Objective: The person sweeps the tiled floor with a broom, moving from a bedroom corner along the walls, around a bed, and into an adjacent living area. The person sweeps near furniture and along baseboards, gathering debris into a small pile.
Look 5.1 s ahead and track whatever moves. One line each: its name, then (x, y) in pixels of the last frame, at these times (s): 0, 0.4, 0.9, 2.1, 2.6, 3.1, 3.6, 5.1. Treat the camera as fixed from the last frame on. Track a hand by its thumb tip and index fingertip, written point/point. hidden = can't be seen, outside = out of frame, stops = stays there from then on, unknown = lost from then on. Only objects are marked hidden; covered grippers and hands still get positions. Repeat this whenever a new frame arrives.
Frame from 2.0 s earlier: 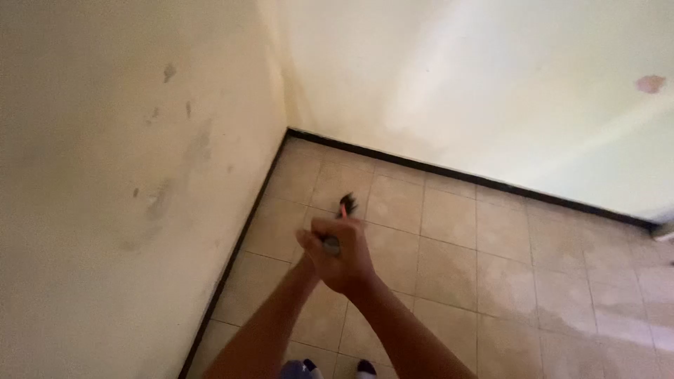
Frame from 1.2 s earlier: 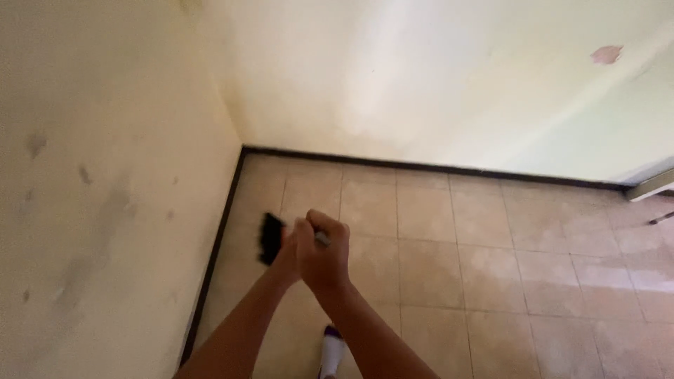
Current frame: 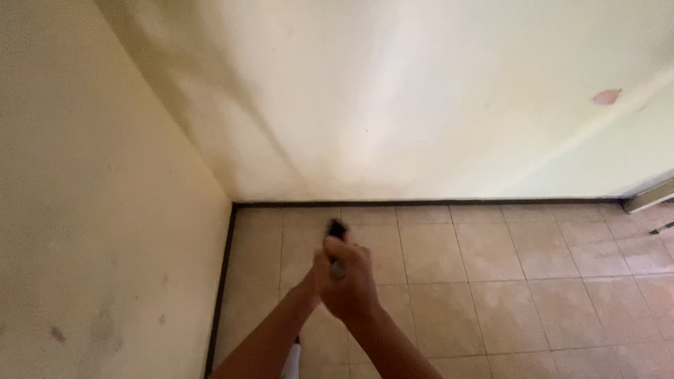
broom with white handle and red-and-black head: (336, 233) (268, 210) (260, 200) (295, 113) (314, 84) (293, 98) (411, 61) (490, 130)
left hand: (357, 258)/(353, 268) (322, 228)/(319, 237) (314, 227)/(309, 230) (332, 150)/(331, 154) (315, 133)/(312, 144) (339, 129)/(331, 135) (394, 90)/(390, 99) (449, 159)/(451, 162)
right hand: (322, 245)/(334, 265) (294, 204)/(305, 225) (296, 192)/(300, 203) (323, 88)/(321, 100) (288, 53)/(302, 65) (350, 43)/(340, 65) (368, 21)/(372, 42) (539, 52)/(503, 67)

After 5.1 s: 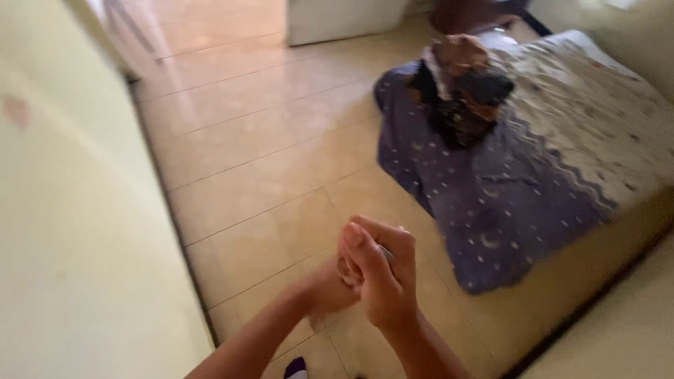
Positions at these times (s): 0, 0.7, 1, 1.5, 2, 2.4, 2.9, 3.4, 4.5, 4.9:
broom with white handle and red-and-black head: (383, 253) (396, 305) (347, 251) (495, 352) (443, 316) (416, 222) outside (483, 322) (516, 281) (579, 278)
left hand: (367, 279)/(363, 274) (349, 297)/(352, 301) (361, 289)/(365, 279) (463, 352)/(454, 346) (407, 301)/(415, 296) (421, 267)/(419, 266) outside (462, 357)/(464, 356) (514, 328)/(509, 331) (591, 329)/(615, 334)
right hand: (351, 230)/(363, 270) (367, 299)/(374, 323) (377, 312)/(377, 328) (566, 350)/outside (439, 280)/(432, 290) (455, 287)/(443, 291) outside outside (588, 337)/(573, 354) outside

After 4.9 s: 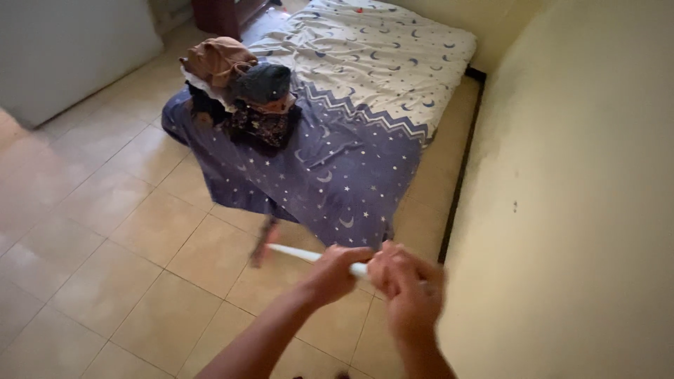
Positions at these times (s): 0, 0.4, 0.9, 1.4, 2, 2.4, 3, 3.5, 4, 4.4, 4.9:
broom with white handle and red-and-black head: (297, 253) (325, 226) (247, 219) (312, 236) (218, 162) (282, 104) (188, 105) (213, 108) (211, 105) (161, 66) (225, 133)
left hand: (359, 271)/(376, 260) (347, 253)/(348, 257) (304, 223)/(307, 210) (315, 221)/(317, 214) (277, 172)/(277, 165) (301, 123)/(304, 122) (235, 109)/(231, 109) (213, 86)/(215, 86) (207, 85)/(209, 85) (192, 65)/(188, 63) (210, 119)/(204, 116)
right hand: (395, 253)/(400, 287) (322, 224)/(335, 253) (307, 191)/(308, 213) (267, 167)/(290, 186) (267, 130)/(278, 147) (267, 58)/(275, 71) (213, 68)/(217, 77) (174, 16)/(192, 34) (161, 34)/(180, 41) (177, 28)/(193, 29) (162, 70)/(175, 67)

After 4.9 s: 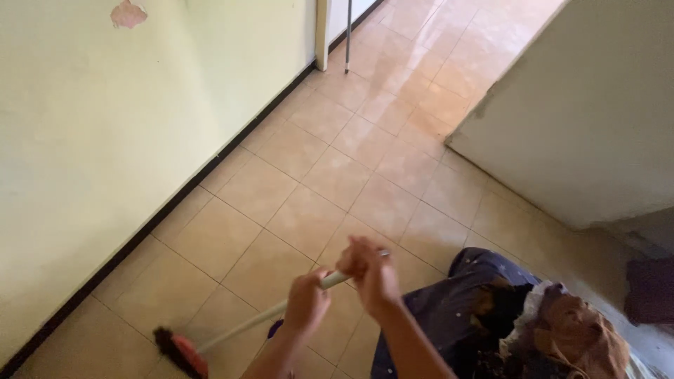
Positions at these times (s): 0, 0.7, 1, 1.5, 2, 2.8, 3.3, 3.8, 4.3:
broom with white handle and red-and-black head: (253, 322) (289, 150) (210, 160) (176, 211) (273, 92) (198, 115) (245, 22) (119, 46) (164, 11)
left hand: (329, 282)/(334, 275) (324, 185)/(325, 183) (296, 176)/(285, 183) (244, 197)/(245, 197) (290, 127)/(293, 129) (257, 116)/(257, 118) (280, 58)/(282, 53) (191, 54)/(198, 59) (230, 43)/(229, 49)
right hand: (359, 240)/(364, 260) (269, 189)/(280, 200) (252, 147)/(252, 158) (227, 137)/(233, 155) (238, 82)/(242, 96) (246, 62)/(246, 73) (223, 16)/(228, 29) outside outside

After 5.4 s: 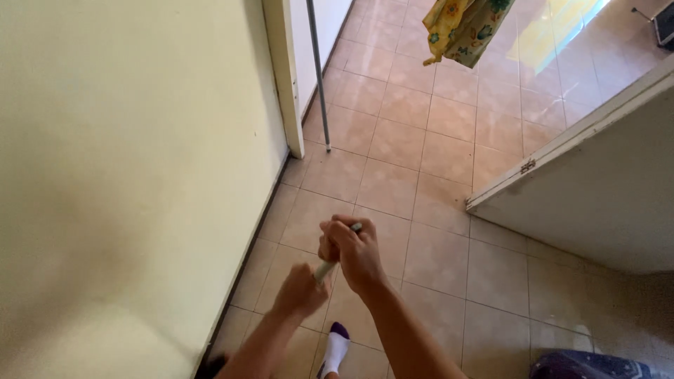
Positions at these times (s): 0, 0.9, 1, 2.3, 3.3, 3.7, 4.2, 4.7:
broom with white handle and red-and-black head: (321, 273) (362, 204) (349, 206) (368, 241) (306, 302) (390, 203) (479, 371) (346, 301)
left hand: (331, 270)/(322, 288) (417, 236)/(421, 237) (409, 233)/(408, 237) (417, 253)/(424, 250) (379, 296)/(393, 290) (420, 253)/(420, 244) outside (389, 337)/(416, 353)
right hand: (325, 222)/(340, 246) (486, 212)/(476, 239) (473, 215)/(468, 234) (483, 219)/(471, 242) (421, 246)/(413, 271) (411, 234)/(419, 256) (595, 360)/outside (406, 307)/(395, 313)

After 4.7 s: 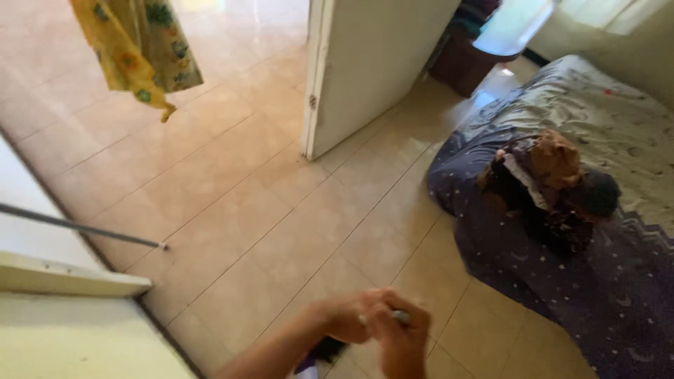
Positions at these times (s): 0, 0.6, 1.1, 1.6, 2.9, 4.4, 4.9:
broom with white handle and red-and-black head: (331, 346) (312, 250) outside (349, 253) (497, 256) (522, 183) (562, 166)
left hand: (384, 323)/(409, 310) (370, 293)/(383, 286) outside (372, 287)/(377, 286) (483, 301)/(482, 293) (551, 207)/(566, 203) (570, 200)/(561, 199)
right hand: (373, 296)/(371, 310) (406, 301)/(394, 322) (462, 336)/(454, 363) (399, 285)/(398, 311) (534, 293)/(538, 313) (645, 188)/(634, 209) (601, 170)/(605, 170)

